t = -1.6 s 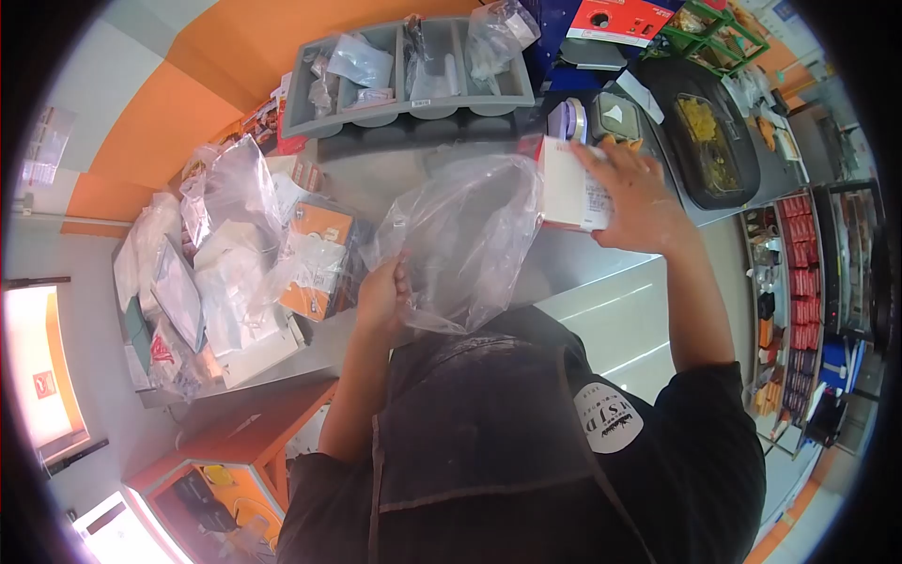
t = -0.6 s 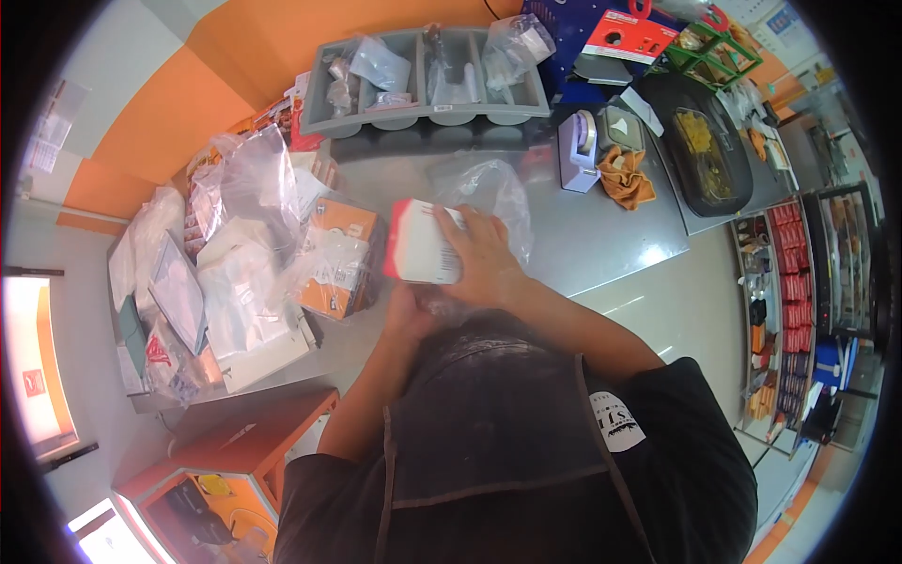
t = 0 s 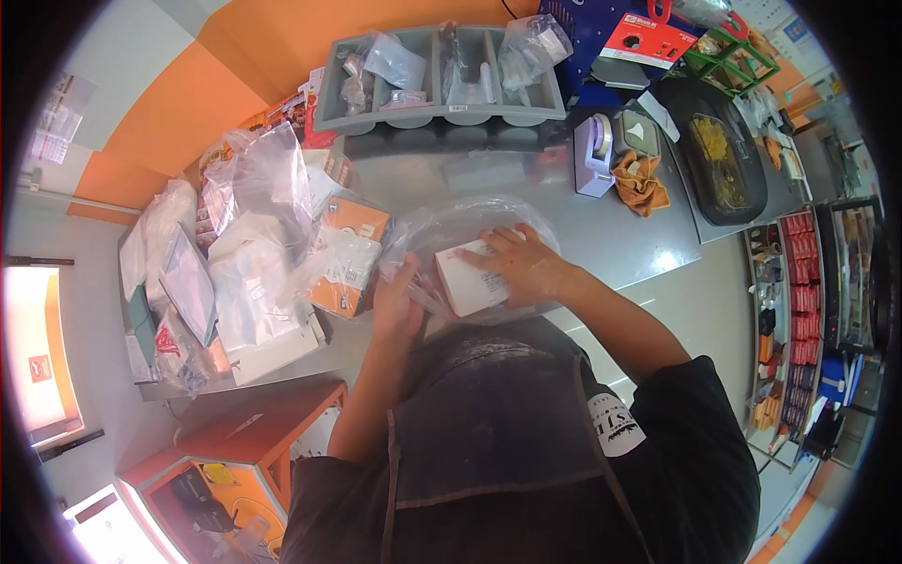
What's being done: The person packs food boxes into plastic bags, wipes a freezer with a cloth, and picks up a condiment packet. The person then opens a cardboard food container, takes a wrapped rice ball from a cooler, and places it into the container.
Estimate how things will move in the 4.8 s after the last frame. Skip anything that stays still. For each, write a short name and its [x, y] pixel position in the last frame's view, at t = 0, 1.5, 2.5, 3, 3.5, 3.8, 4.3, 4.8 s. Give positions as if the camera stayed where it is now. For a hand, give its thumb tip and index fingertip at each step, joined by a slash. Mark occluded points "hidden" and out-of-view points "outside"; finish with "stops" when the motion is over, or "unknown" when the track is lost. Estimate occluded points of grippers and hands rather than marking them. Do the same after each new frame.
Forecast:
white and red food box: [475, 276] [478, 255] stops
clear plastic carrier bag: [465, 257] [470, 257] [480, 252] [480, 252] [480, 252] [480, 252] [475, 254] [483, 250]
small clear plastic wrapper: hidden [356, 89] [331, 73] [410, 33] [510, 77] [510, 165] hidden hidden
left hand: [411, 260]/[410, 251] [462, 288]/[465, 264] [327, 90]/[303, 74] [345, 93]/[338, 99] [338, 107]/[307, 75] [424, 203]/[394, 163] [412, 234]/[394, 210] [423, 223]/[410, 209]
right hand: [514, 300]/[460, 253] [358, 90]/[355, 85] [359, 67]/[360, 66] [451, 16]/[456, 21] [555, 94]/[551, 83] [541, 189]/[530, 178] [490, 224]/[487, 224] [473, 215]/[477, 216]

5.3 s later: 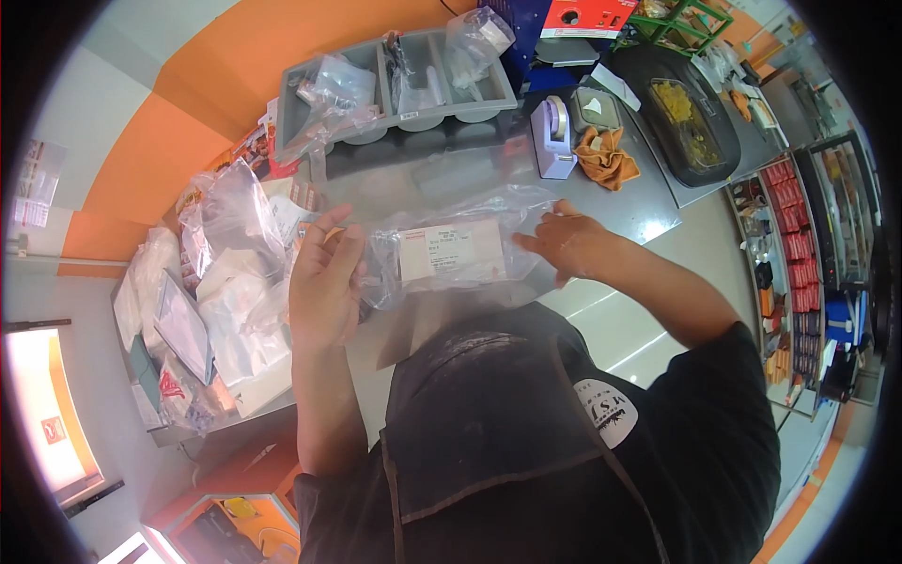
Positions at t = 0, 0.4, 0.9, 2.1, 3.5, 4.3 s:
white and red food box: [451, 252] [470, 248] [465, 255] [497, 220] [453, 261] [474, 257]
clear plastic carrier bag: [454, 251] [470, 245] [469, 250] [476, 223] [445, 251] [434, 236]
thin white plastic-wrapped strip: hidden hidden hidden hidden [460, 77] [459, 207]
left hand: [352, 231]/[348, 207] [363, 211]/[353, 185] [450, 208]/[413, 142] [464, 173]/[465, 178] [443, 227]/[427, 212] [461, 211]/[459, 205]
right hand: [547, 268]/[534, 249] [601, 208]/[599, 201] [471, 238]/[458, 240] [569, 174]/[500, 143] [478, 75]/[472, 74] [477, 217]/[471, 201]

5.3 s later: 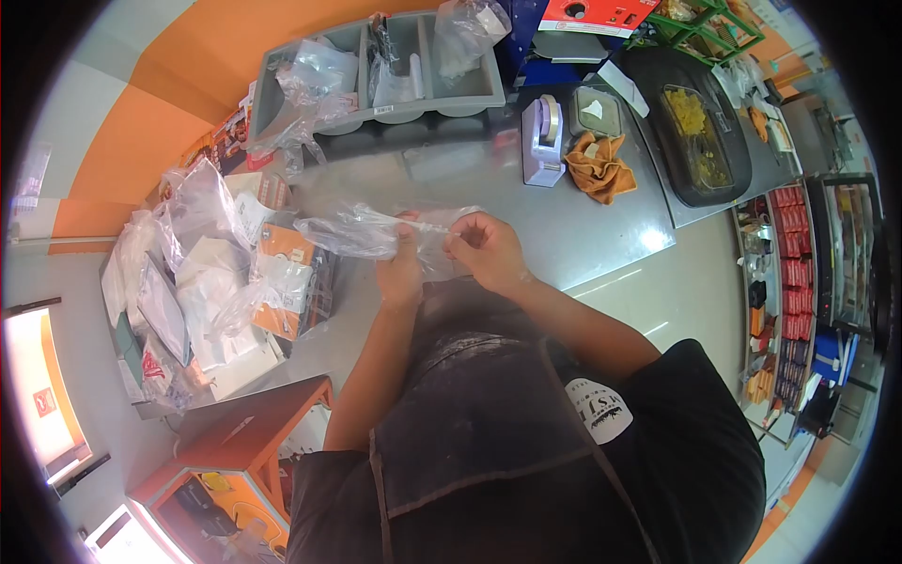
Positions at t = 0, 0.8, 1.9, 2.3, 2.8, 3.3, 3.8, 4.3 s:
white and red food box: [440, 247] [441, 239] [442, 228] [444, 225] [443, 231] [434, 241] stops
clear plastic carrier bag: [397, 237] [413, 235] [413, 225] [420, 226] [425, 231] [419, 244] stops
thin white plastic-wrapped strip: [426, 227] [480, 208] [416, 114] hidden hidden hidden hidden hidden
left hand: [404, 225]/[411, 218] [396, 216]/[407, 213] [407, 213]/[406, 206] [417, 220]/[418, 214] [435, 226]/[414, 225] [430, 241]/[418, 244] [432, 244]/[417, 246] [421, 259]/[415, 250]
right hand: [449, 240]/[451, 233] [506, 214]/[501, 210] [449, 116]/[447, 111] [454, 90]/[453, 87] [446, 71]/[444, 71] [466, 64]/[465, 63] [447, 83]/[449, 80] [446, 50]/[440, 54]

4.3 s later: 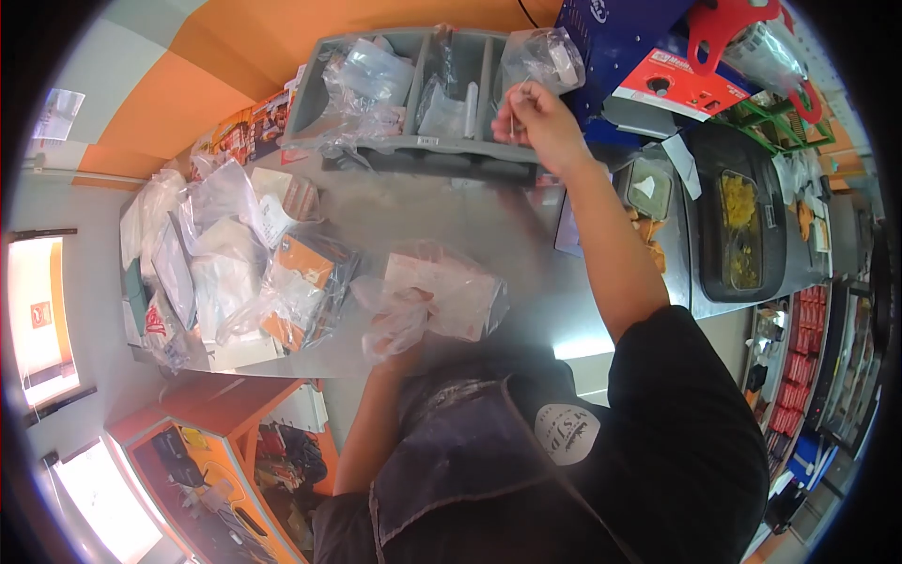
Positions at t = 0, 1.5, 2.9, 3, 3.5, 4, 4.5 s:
white and red food box: [443, 295] [442, 283] [430, 289] [425, 288] [437, 295] [406, 312] [351, 328]
clear plastic carrier bag: [430, 299] [420, 285] [401, 290] [398, 290] [424, 294] [398, 295] [352, 317]
bagged orange food box: [300, 290] [300, 290] [300, 290] [300, 290] [300, 290] [299, 291] [313, 262]
left hand: [432, 310]/[428, 299] [414, 295]/[416, 293] [410, 301]/[417, 290] [417, 307]/[421, 295] [410, 307]/[409, 301] [279, 345]/[255, 346] [263, 321]/[261, 301]
right hand: [507, 98]/[500, 99] [428, 335]/[418, 326] [427, 312]/[428, 301] [428, 308]/[429, 297] [440, 376]/[431, 382] [424, 357]/[441, 316] [353, 341]/[378, 303]

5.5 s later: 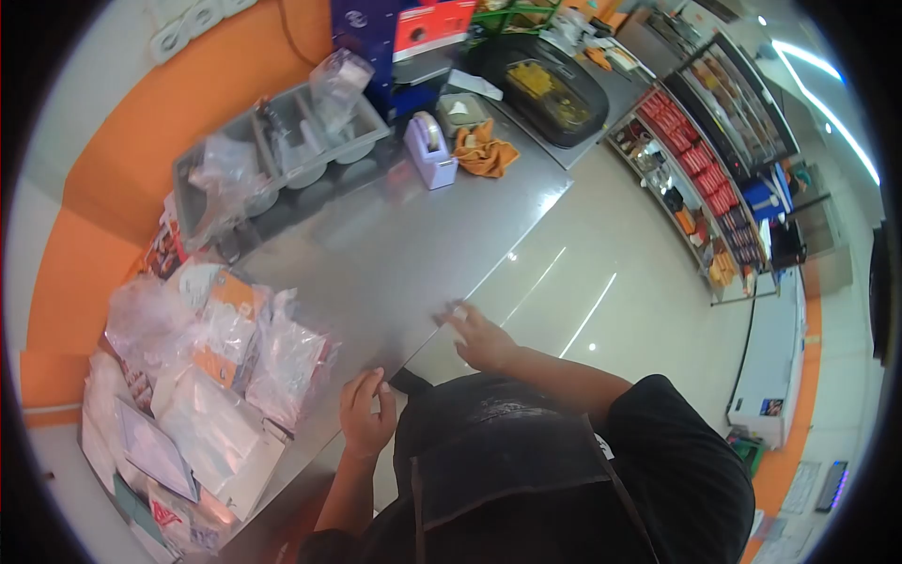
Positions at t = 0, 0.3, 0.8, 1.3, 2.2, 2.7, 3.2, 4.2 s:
orange cleaning cloth: [483, 149] [483, 149] [483, 149] [488, 148] [642, 194] [642, 214] [610, 132] [525, 183]
left hand: [382, 385]/[379, 371] [432, 368]/[411, 350] [538, 326]/[527, 308] [518, 158]/[506, 150] [640, 198]/[633, 187] [630, 229]/[630, 219] [614, 171]/[610, 159] [527, 221]/[509, 230]
right hand: [463, 343]/[447, 313] [520, 376]/[513, 361] [610, 424]/[608, 422] [607, 397]/[605, 398] [664, 175]/[660, 176] [673, 187]/[670, 181] [647, 118]/[644, 112] [561, 161]/[560, 162]

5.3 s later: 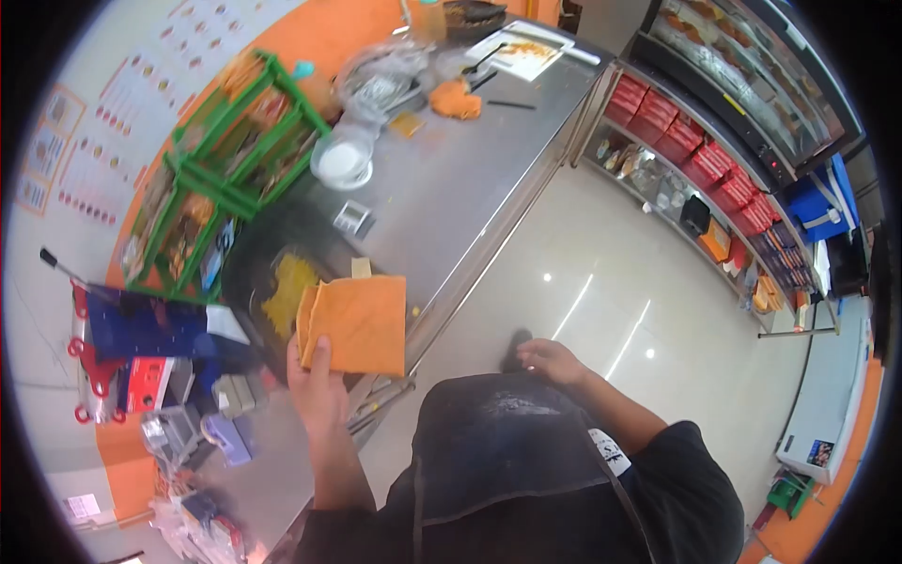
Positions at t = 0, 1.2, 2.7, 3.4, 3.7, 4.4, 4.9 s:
orange cleaning cloth: [355, 326] [428, 182] [421, 185] [403, 190] [404, 172] [438, 162] [435, 173]
clear plastic bowl: [454, 68] [454, 68] [447, 105] [407, 135] stops
black ladle: [482, 59] [482, 59] [470, 95] [428, 127] stops
yellow condiment packet: [406, 124] hidden hidden [450, 127] [449, 129] [488, 133] [488, 133]
left hand: [320, 338]/[309, 320] [431, 116]/[424, 114] [455, 192]/[420, 196] [418, 206]/[410, 207] [425, 186]/[414, 189] [471, 167]/[445, 166] [463, 179]/[449, 181]
right hand: [524, 356]/[519, 351] [534, 73]/[534, 72] [480, 89]/[489, 98] [455, 123]/[458, 122] [458, 133]/[448, 123] [461, 84]/[452, 74] [443, 61]/[443, 62]

